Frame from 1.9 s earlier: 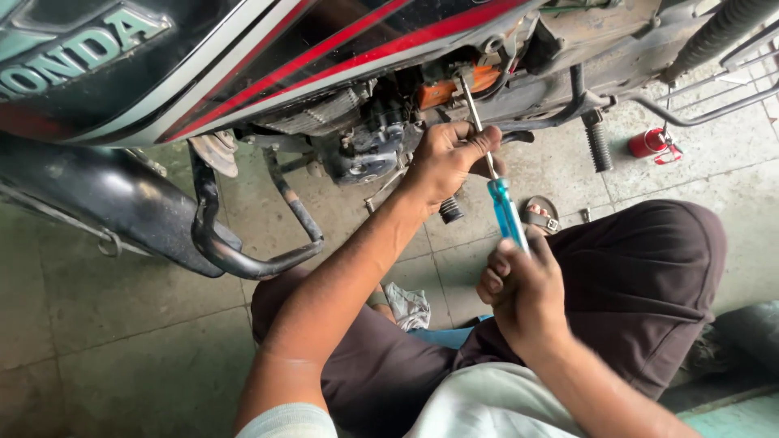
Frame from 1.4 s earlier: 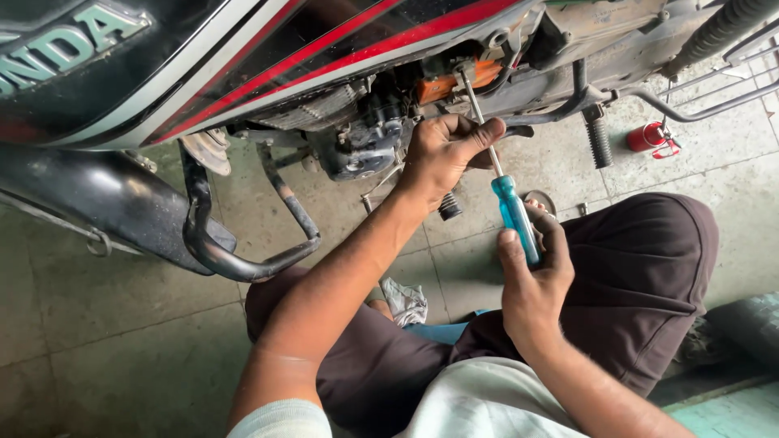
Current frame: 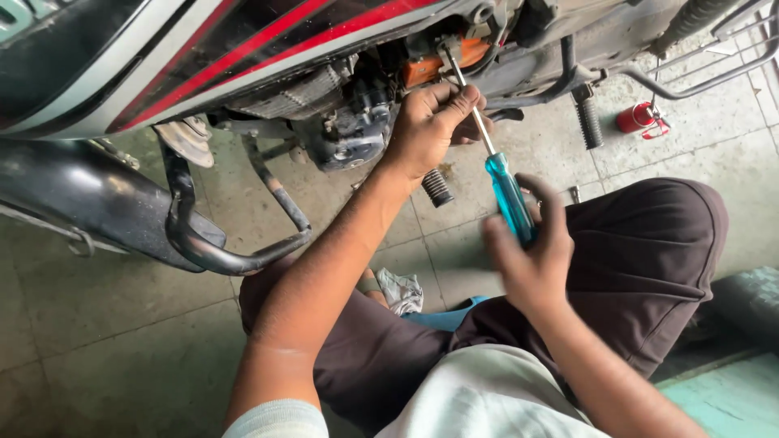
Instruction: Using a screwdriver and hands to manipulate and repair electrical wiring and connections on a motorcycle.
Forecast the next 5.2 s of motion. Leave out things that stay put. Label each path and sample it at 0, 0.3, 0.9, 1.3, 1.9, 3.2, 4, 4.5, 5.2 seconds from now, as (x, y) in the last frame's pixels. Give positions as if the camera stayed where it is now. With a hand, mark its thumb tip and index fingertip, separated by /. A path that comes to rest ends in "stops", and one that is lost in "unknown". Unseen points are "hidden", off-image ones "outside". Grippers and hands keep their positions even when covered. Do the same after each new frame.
screwdriver with translucent blue handle: (493, 158) (488, 157) (497, 152) (482, 156) (477, 160) (484, 165) (472, 169) (464, 158) (459, 163)
left hand: (473, 85)/(480, 106) (468, 83)/(479, 105) (479, 86)/(487, 108) (465, 96)/(477, 108) (431, 75)/(425, 29) (463, 61)/(457, 40) (434, 75)/(429, 91) (447, 79)/(443, 83) (443, 70)/(438, 84)
right hand: (542, 190)/(506, 204) (527, 198)/(492, 232) (509, 195)/(513, 160) (483, 212)/(495, 151) (478, 220)/(474, 179) (497, 189)/(486, 155) (490, 211)/(479, 158) (470, 201)/(475, 163) (469, 239)/(476, 171)

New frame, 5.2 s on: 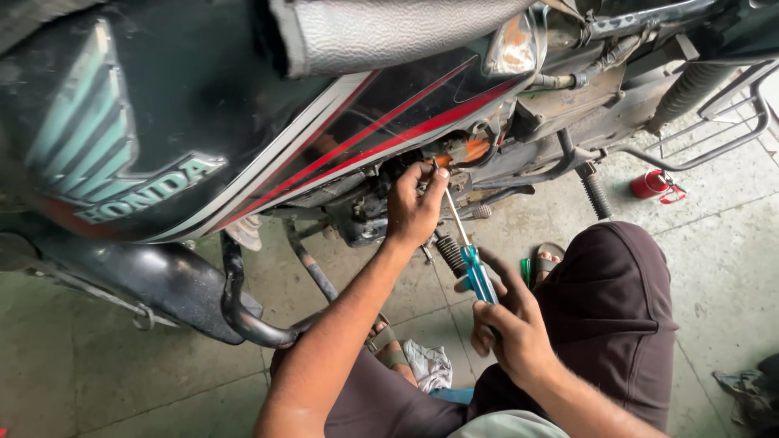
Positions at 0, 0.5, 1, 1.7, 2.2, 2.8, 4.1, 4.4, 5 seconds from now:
screwdriver with translucent blue handle: (466, 243) (470, 233) (471, 236) (521, 224) (518, 218) (526, 215) (494, 228) (489, 233) (500, 235)
left hand: (446, 170)/(445, 179) (444, 182)/(458, 189) (451, 182)/(457, 197) (501, 178)/(500, 177) (496, 172)/(497, 169) (518, 192)/(509, 165) (471, 165)/(465, 166) (463, 160)/(457, 168) (451, 163)/(458, 131)
right hand: (479, 310)/(481, 250) (475, 277)/(479, 232) (495, 263)/(477, 231) (525, 262)/(534, 223) (524, 256)/(533, 217) (529, 245)/(537, 218) (500, 277)/(508, 238) (493, 279)/(501, 239) (499, 277)/(505, 233)

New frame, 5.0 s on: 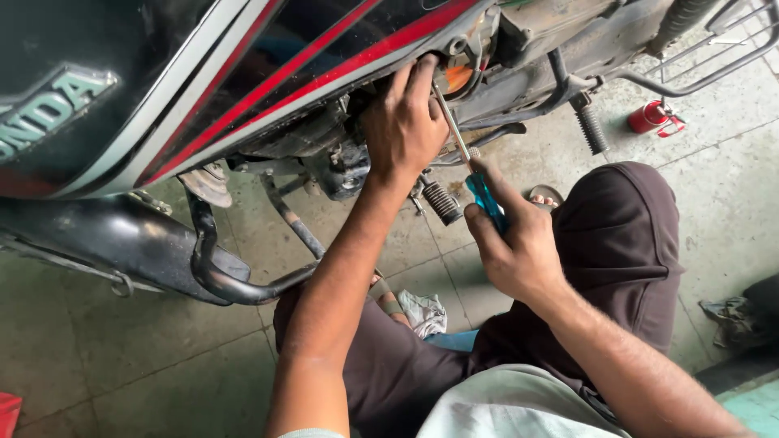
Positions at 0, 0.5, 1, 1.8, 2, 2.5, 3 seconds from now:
screwdriver with translucent blue handle: (469, 164) (474, 170) (715, 246) hidden hidden hidden hidden
crumpled white rag: (422, 313) (422, 313) (422, 313) (422, 313) (422, 313) (422, 284) (454, 259)
left hand: (420, 94)/(424, 54) (406, 113)/(421, 68) (437, 185)/(441, 166) (407, 138)/(403, 138) (458, 266)/(455, 265) (435, 303)/(437, 299) (469, 314)/(474, 310)
right hand: (469, 210)/(474, 162) (500, 189)/(476, 165) (710, 246)/(721, 240) (661, 280)/(660, 275) (694, 296)/(692, 292) (686, 302)/(685, 304) (573, 235)/(578, 245)

